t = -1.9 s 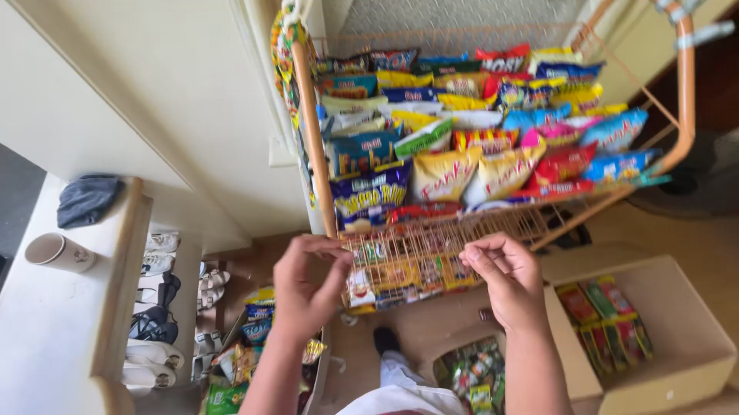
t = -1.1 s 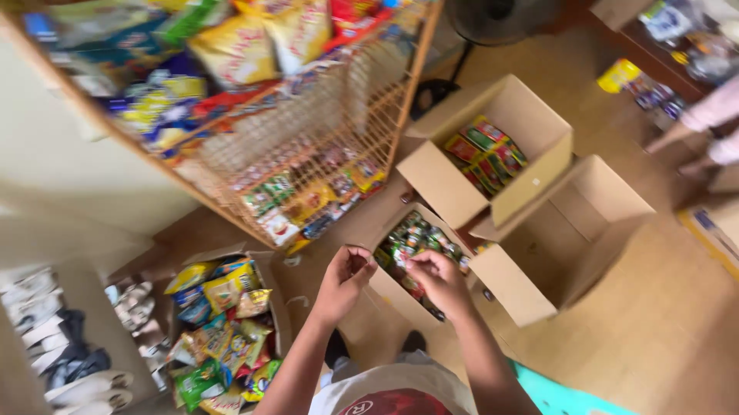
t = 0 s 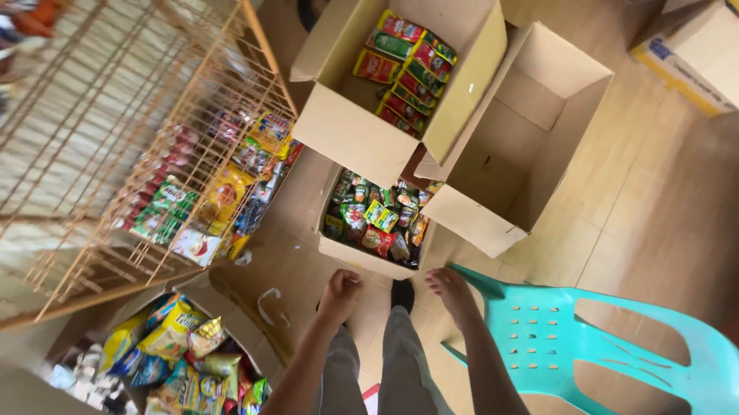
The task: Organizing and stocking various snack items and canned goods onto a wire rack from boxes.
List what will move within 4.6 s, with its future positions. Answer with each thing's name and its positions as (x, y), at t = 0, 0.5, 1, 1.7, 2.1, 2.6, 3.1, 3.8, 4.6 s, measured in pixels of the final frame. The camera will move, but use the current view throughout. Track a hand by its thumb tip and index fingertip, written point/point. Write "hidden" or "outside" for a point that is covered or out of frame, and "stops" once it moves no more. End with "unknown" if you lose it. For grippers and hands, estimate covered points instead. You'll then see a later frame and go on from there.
orange snack packet: (418, 232) (418, 232) (418, 232) (414, 231) (414, 230) (394, 229) (392, 231) (395, 232) (381, 228)
left hand: (362, 282)/(358, 280) (375, 267)/(374, 259) (386, 261)/(385, 253) (388, 250)/(390, 247) (389, 242)/(393, 234) (392, 220)/(399, 228) (392, 229)/(393, 222) (385, 225)/(387, 217) (364, 216)/(367, 218)
right hand: (437, 274)/(429, 277) (399, 270)/(402, 268) (392, 248)/(405, 236) (415, 237)/(420, 231) (399, 241)/(416, 232) (401, 240)/(404, 232) (405, 235)/(420, 229) (406, 231)/(409, 221) (400, 218)/(399, 220)

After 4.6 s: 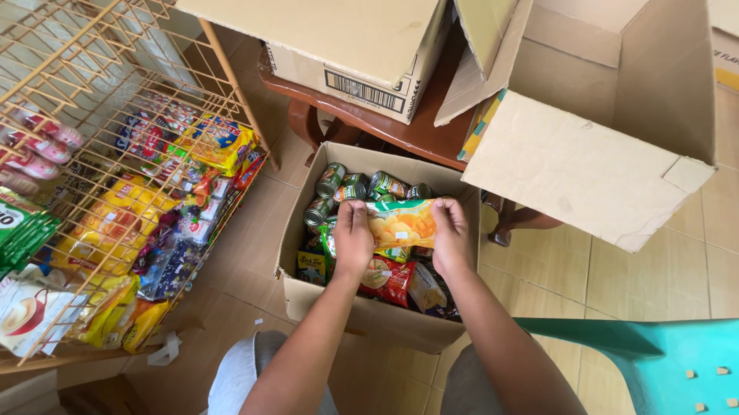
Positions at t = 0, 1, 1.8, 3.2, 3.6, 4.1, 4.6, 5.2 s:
orange snack packet: (401, 224) (319, 231) (243, 207) (136, 158) stops
green and red candy bag: (327, 240) (327, 240) (327, 240) (327, 240) (327, 240) (352, 253) (344, 232) (277, 196)
left hand: (362, 205)/(369, 211) (241, 221)/(253, 236) (169, 233)/(160, 241) (182, 223)/(184, 222) (252, 189)/(253, 184) (359, 245)/(357, 223) (344, 227)/(342, 215) (241, 187)/(253, 187)
right hand: (433, 205)/(431, 211) (355, 198)/(348, 213) (230, 198)/(235, 197) (179, 169)/(167, 168) (245, 171)/(241, 176) (393, 207)/(399, 203) (362, 239)/(369, 228) (282, 185)/(286, 180)

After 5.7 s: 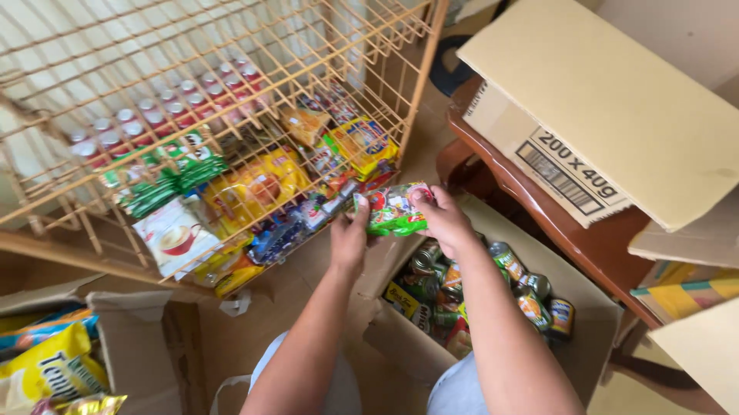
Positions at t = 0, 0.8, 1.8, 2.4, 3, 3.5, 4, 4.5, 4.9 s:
green and red candy bag: (395, 210) (271, 242) (218, 276) (206, 278) (212, 271) (241, 290) stops
yellow-green seasoning sachet strip: (491, 303) (491, 303) (491, 303) (491, 303) (491, 303) (491, 303) (482, 323) (467, 325) (456, 313)
left hand: (363, 200)/(366, 215) (262, 261)/(256, 264) (207, 282)/(206, 290) (208, 295)/(196, 288) (236, 291)/(224, 264) (253, 298)/(227, 265) (469, 320)/(473, 307) (474, 332)/(465, 310) (466, 306)/(463, 301)
right hand: (416, 192)/(414, 193) (288, 239)/(291, 224) (240, 272)/(238, 254) (235, 277)/(213, 269) (246, 290)/(225, 263) (304, 285)/(300, 256) (512, 327)/(512, 316) (497, 344)/(509, 324) (501, 332)/(503, 330)

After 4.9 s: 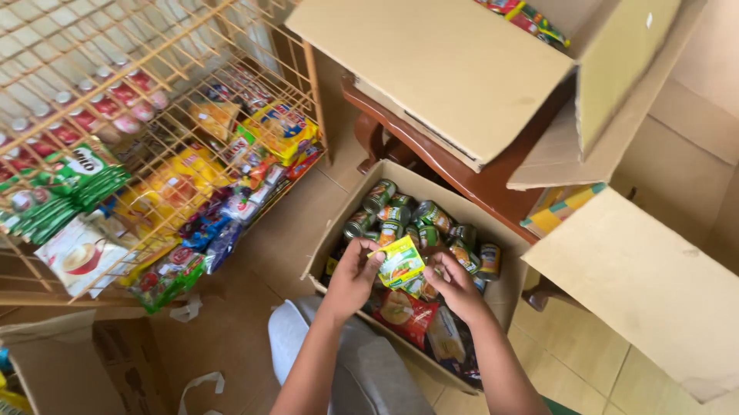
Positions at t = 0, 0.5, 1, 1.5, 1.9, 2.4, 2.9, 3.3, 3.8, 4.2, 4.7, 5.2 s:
yellow-green seasoning sachet strip: (400, 264) (372, 255) hidden hidden hidden hidden hidden hidden hidden hidden hidden hidden
left hand: (382, 255)/(380, 251) (323, 210)/(335, 207) unknown
right hand: (424, 272)/(427, 270) (372, 254)/(362, 246) unknown

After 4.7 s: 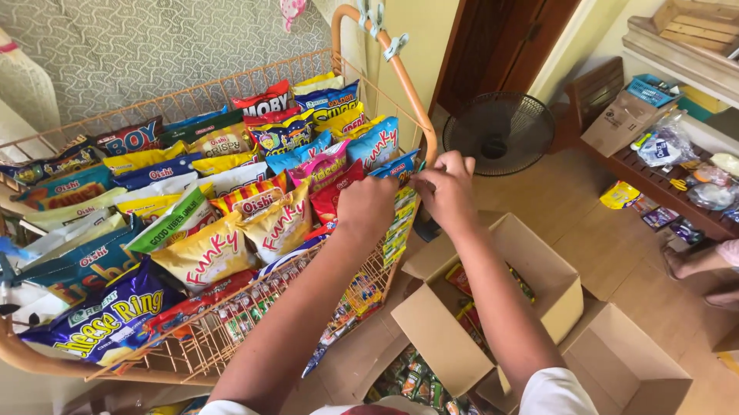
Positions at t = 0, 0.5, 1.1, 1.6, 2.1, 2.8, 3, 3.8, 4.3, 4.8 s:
yellow-green seasoning sachet strip: (401, 221) (403, 210) (402, 210) (399, 209) (392, 211) (391, 208) (391, 207) (388, 207) (394, 206) (396, 206)
teal clothespin: (417, 172) (423, 172) (419, 168) (404, 170) (402, 170) (407, 172) stops
left hand: (383, 201)/(385, 198) (385, 200)/(387, 198) (384, 198)/(384, 195) (387, 194)/(387, 187) (393, 191)/(385, 185) (379, 195)/(380, 189) (380, 192)/(382, 189) (394, 186)/(388, 186) (387, 189)/(387, 188) (393, 184)/(388, 188)
right hand: (415, 183)/(416, 177) (422, 176)/(419, 151) (425, 167)/(421, 158) (407, 177)/(405, 169) (404, 191)/(397, 162) (413, 176)/(412, 169) (416, 172)/(414, 167) (405, 179)/(403, 159) (414, 176)/(410, 159) (409, 175)/(407, 161)

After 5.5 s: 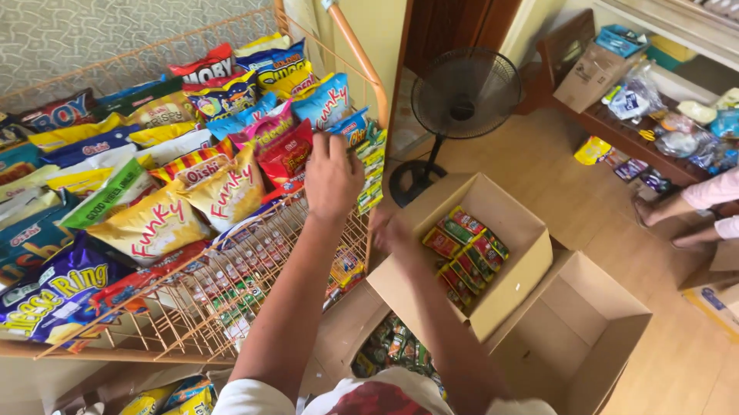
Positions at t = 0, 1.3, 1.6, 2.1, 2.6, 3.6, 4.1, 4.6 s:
yellow-green seasoning sachet strip: (371, 171) (391, 172) (391, 172) (391, 172) (391, 172) hidden hidden hidden
left hand: (353, 156)/(345, 145) (281, 333)/(281, 336) (280, 334)/(297, 333) (303, 403)/(323, 396) outside outside outside/(399, 401) (383, 408)/(385, 397)
right hand: (386, 218)/(377, 227) (366, 290)/(334, 297) (359, 309)/(326, 315) outside/(437, 407) outside outside outside outside

